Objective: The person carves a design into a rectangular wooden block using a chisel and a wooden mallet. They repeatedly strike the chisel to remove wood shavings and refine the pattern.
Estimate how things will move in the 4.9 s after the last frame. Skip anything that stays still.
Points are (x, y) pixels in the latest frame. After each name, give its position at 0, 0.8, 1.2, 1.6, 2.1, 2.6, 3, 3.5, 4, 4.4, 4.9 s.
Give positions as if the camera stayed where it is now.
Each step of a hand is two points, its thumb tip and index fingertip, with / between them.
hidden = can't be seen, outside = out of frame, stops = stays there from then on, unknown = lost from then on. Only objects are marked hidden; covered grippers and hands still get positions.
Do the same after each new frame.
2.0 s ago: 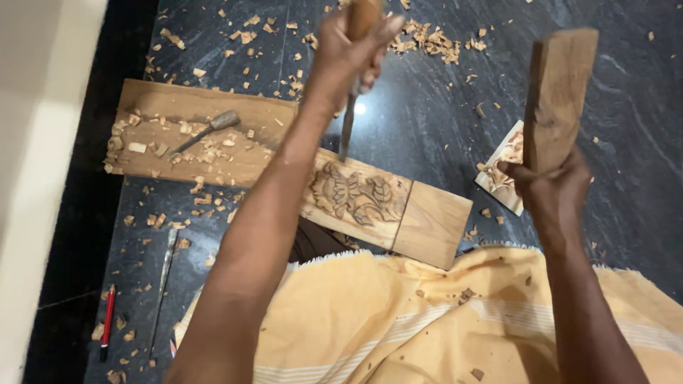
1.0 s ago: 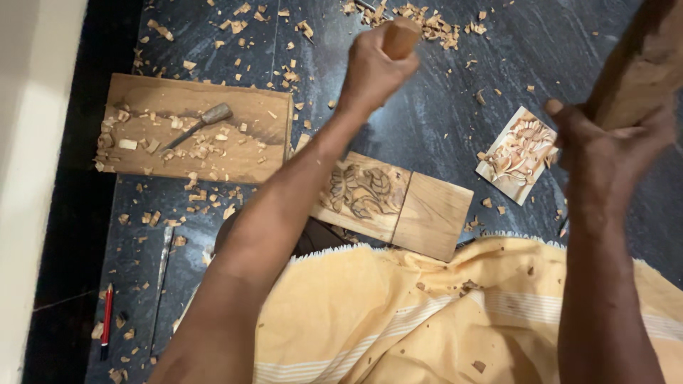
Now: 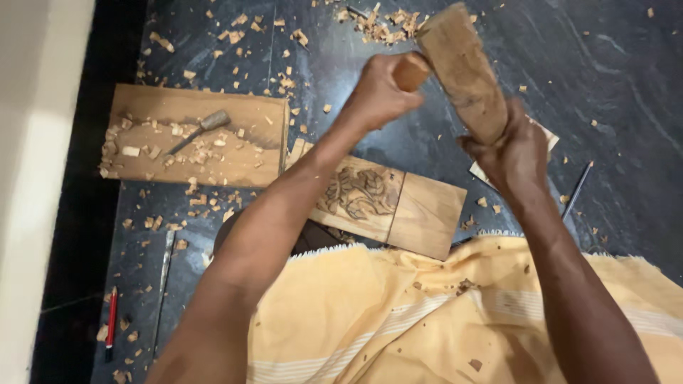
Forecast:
large chisel with orange-brown wooden handle: (386, 100) (372, 96) (380, 102) (389, 107) (366, 84) (380, 97) (293, 69) (272, 131) (278, 122) (269, 122) (242, 115)
rectangular wooden mallet: (470, 81) (586, 115) (607, 103) (491, 78) (525, 127) (471, 83) (477, 192) (462, 177) (457, 171) stops
wooden block with carved floral design: (375, 198) (375, 198) (375, 198) (375, 198) (375, 198) (375, 198) (375, 198) (375, 198) (375, 198) (364, 187) (364, 181)
left hand: (413, 92)/(417, 71) (429, 71)/(404, 80) (432, 89)/(420, 81) (418, 110)/(427, 86) (415, 67)/(408, 47) (411, 102)/(412, 90) outside/(285, 1) (256, 74)/(254, 89) (286, 83)/(268, 84) (279, 79)/(265, 78) (223, 70)/(221, 73)
right hand: (474, 130)/(500, 104) (513, 168)/(556, 149) (525, 158)/(568, 146) (472, 135)/(511, 107) (478, 170)/(516, 149) (460, 145)/(496, 116) (455, 228)/(469, 218) (439, 213)/(450, 209) (436, 210)/(449, 203) (434, 208)/(447, 209) (437, 206)/(449, 211)

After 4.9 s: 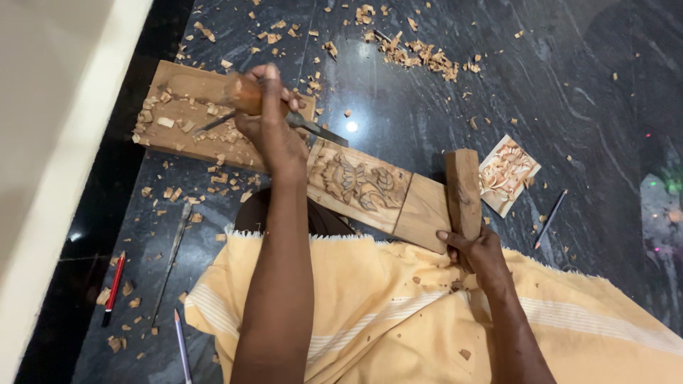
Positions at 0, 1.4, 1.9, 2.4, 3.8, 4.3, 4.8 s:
large chisel with orange-brown wooden handle: (282, 114) (303, 128) (285, 120) (311, 114) (363, 115) (372, 115) (378, 114)
rectangular wooden mallet: (464, 201) (464, 166) (471, 154) (505, 190) (522, 215) (525, 218) (569, 172)
wooden block with carved floral design: (384, 195) (393, 191) (394, 176) stops
left hand: (275, 70)/(271, 73) (281, 67)/(290, 88) (253, 67)/(267, 80) (314, 69)/(307, 68) (387, 68)/(381, 73) (404, 76)/(397, 79) (407, 81)/(402, 85)
right hand: (441, 233)/(452, 239) (437, 206)/(455, 186) (445, 191)/(463, 178) (477, 228)/(504, 212) (487, 244)/(502, 245) (487, 247)/(502, 247) (609, 31)/(614, 22)

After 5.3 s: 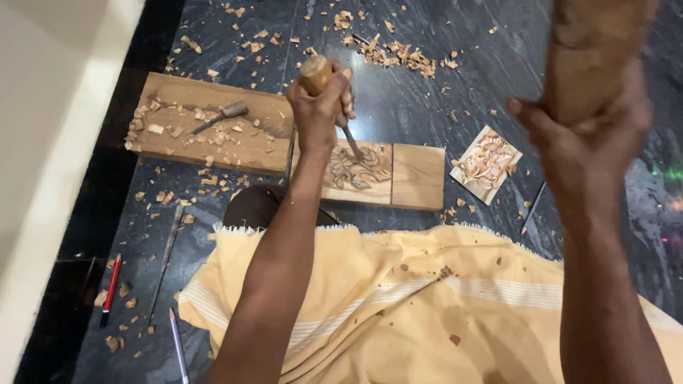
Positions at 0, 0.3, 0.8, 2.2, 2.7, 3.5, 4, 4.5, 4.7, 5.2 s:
large chisel with orange-brown wooden handle: (334, 111) (331, 120) (335, 120) (335, 133) (354, 138) (353, 94) (381, 88) (419, 156) stops
rectangular wooden mallet: (596, 53) (640, 85) (649, 106) (670, 138) outside (491, 202) (487, 195) (502, 199) (560, 181) hidden
left hand: (348, 79)/(347, 77) (345, 83)/(345, 84) (355, 93)/(351, 88) (346, 99)/(342, 97) (376, 124)/(374, 117) (371, 51)/(360, 34) (413, 76)/(403, 44) (462, 148)/(450, 136) (461, 146)/(447, 134) (458, 136)/(444, 133)
right hand: (517, 105)/(575, 70) (545, 124)/(585, 125) (559, 131)/(575, 149) (553, 179)/(598, 178) (601, 132)/(636, 136) (453, 231)/(467, 231) (450, 228)/(463, 230) (462, 229)/(476, 232) (502, 216)/(522, 216) (568, 178)/(595, 178)

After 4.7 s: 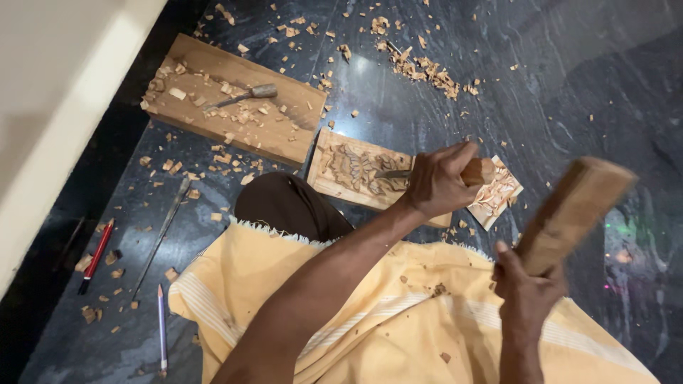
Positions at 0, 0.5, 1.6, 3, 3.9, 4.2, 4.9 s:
large chisel with orange-brown wooden handle: (435, 173) (436, 170) (442, 176) (425, 165) (332, 96) (375, 120) (413, 122)
rectangular wooden mallet: (566, 224) hidden (550, 242) (551, 159) (489, 235) (474, 235) (484, 241)
left hand: (479, 173)/(470, 159) (478, 163)/(467, 157) (488, 175)/(481, 164) (471, 151)/(455, 144) (348, 65)/(345, 57) (408, 96)/(401, 91) (464, 106)/(452, 101)
right hand: (504, 248)/(522, 251) (573, 222)/(599, 227) (491, 262)/(509, 266) (559, 241)/(580, 236) (453, 269)/(464, 268) (442, 268)/(453, 265) (449, 272)/(463, 268)

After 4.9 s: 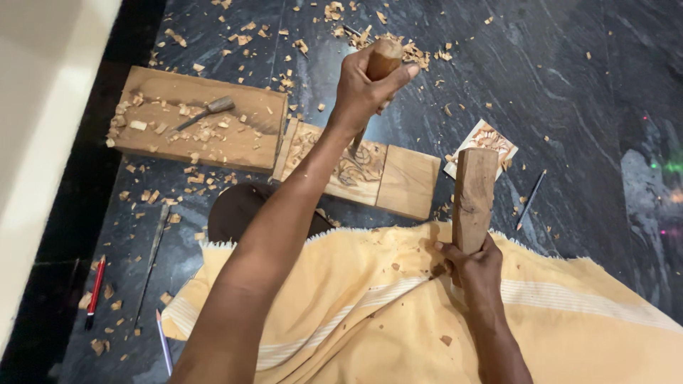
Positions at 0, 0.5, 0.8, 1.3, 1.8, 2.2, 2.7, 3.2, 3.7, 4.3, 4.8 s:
large chisel with orange-brown wooden handle: (369, 98) (376, 103) (387, 107) (394, 117) (373, 115) (350, 106) (364, 120) (377, 129) (383, 133) (345, 120) (355, 117)
rectangular wooden mallet: (473, 207) (474, 206) (471, 206) (462, 158) (450, 97) (500, 207) (496, 204) (537, 204) (508, 137) (544, 211) (526, 208)
left hand: (416, 71)/(405, 68) (422, 79)/(407, 80) (427, 95)/(417, 86) (422, 114)/(425, 95) (400, 97)/(397, 90) (378, 81)/(376, 75) (392, 110)/(394, 106) (408, 120)/(411, 116) (401, 130)/(403, 118) (366, 100)/(366, 97) (382, 100)/(382, 97)
right hand: (440, 244)/(455, 238) (441, 243)/(454, 237) (438, 244)/(452, 239) (581, 130)/(579, 133) (478, 152)/(509, 128) (461, 242)/(484, 233) (461, 242)/(488, 227) (493, 242)/(519, 234) (484, 196)/(521, 170) (484, 244)/(507, 245) (479, 244)/(508, 233)

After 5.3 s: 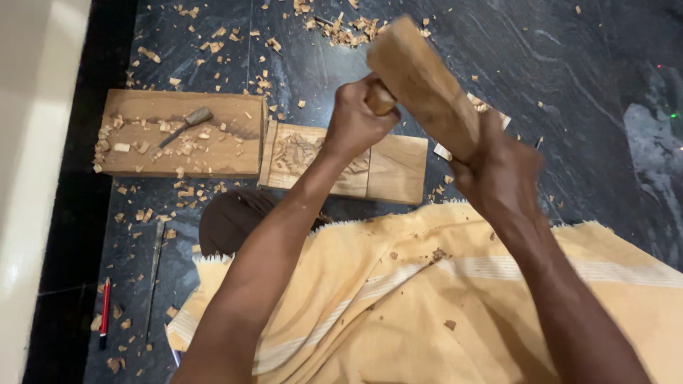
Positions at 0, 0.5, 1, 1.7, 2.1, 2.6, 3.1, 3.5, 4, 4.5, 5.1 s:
large chisel with orange-brown wooden handle: (367, 119) (317, 111) (328, 117) (326, 116) (338, 119) (331, 121) (309, 127) (315, 128) (338, 125) (327, 125) (309, 128)
rectangular wooden mallet: (429, 94) (485, 176) (479, 179) (477, 182) (443, 150) (385, 97) (504, 181) (495, 180) (628, 133) (381, 122) (497, 178)
left hand: (392, 105)/(393, 90) (340, 89)/(337, 88) (351, 97)/(350, 97) (347, 99)/(349, 96) (364, 105)/(365, 99) (352, 112)/(345, 101) (329, 111)/(329, 104) (336, 115)/(337, 110) (362, 111)/(357, 109) (350, 112)/(344, 102) (328, 111)/(326, 104)
right hand: (465, 150)/(490, 128) (449, 224)/(469, 215) (446, 226)/(466, 210) (445, 229)/(465, 214) (538, 137)/(564, 121) (444, 132)/(460, 103) (467, 222)/(497, 209) (462, 223)/(492, 213) (525, 148)/(573, 135) (430, 170)/(452, 141) (458, 222)/(489, 207)

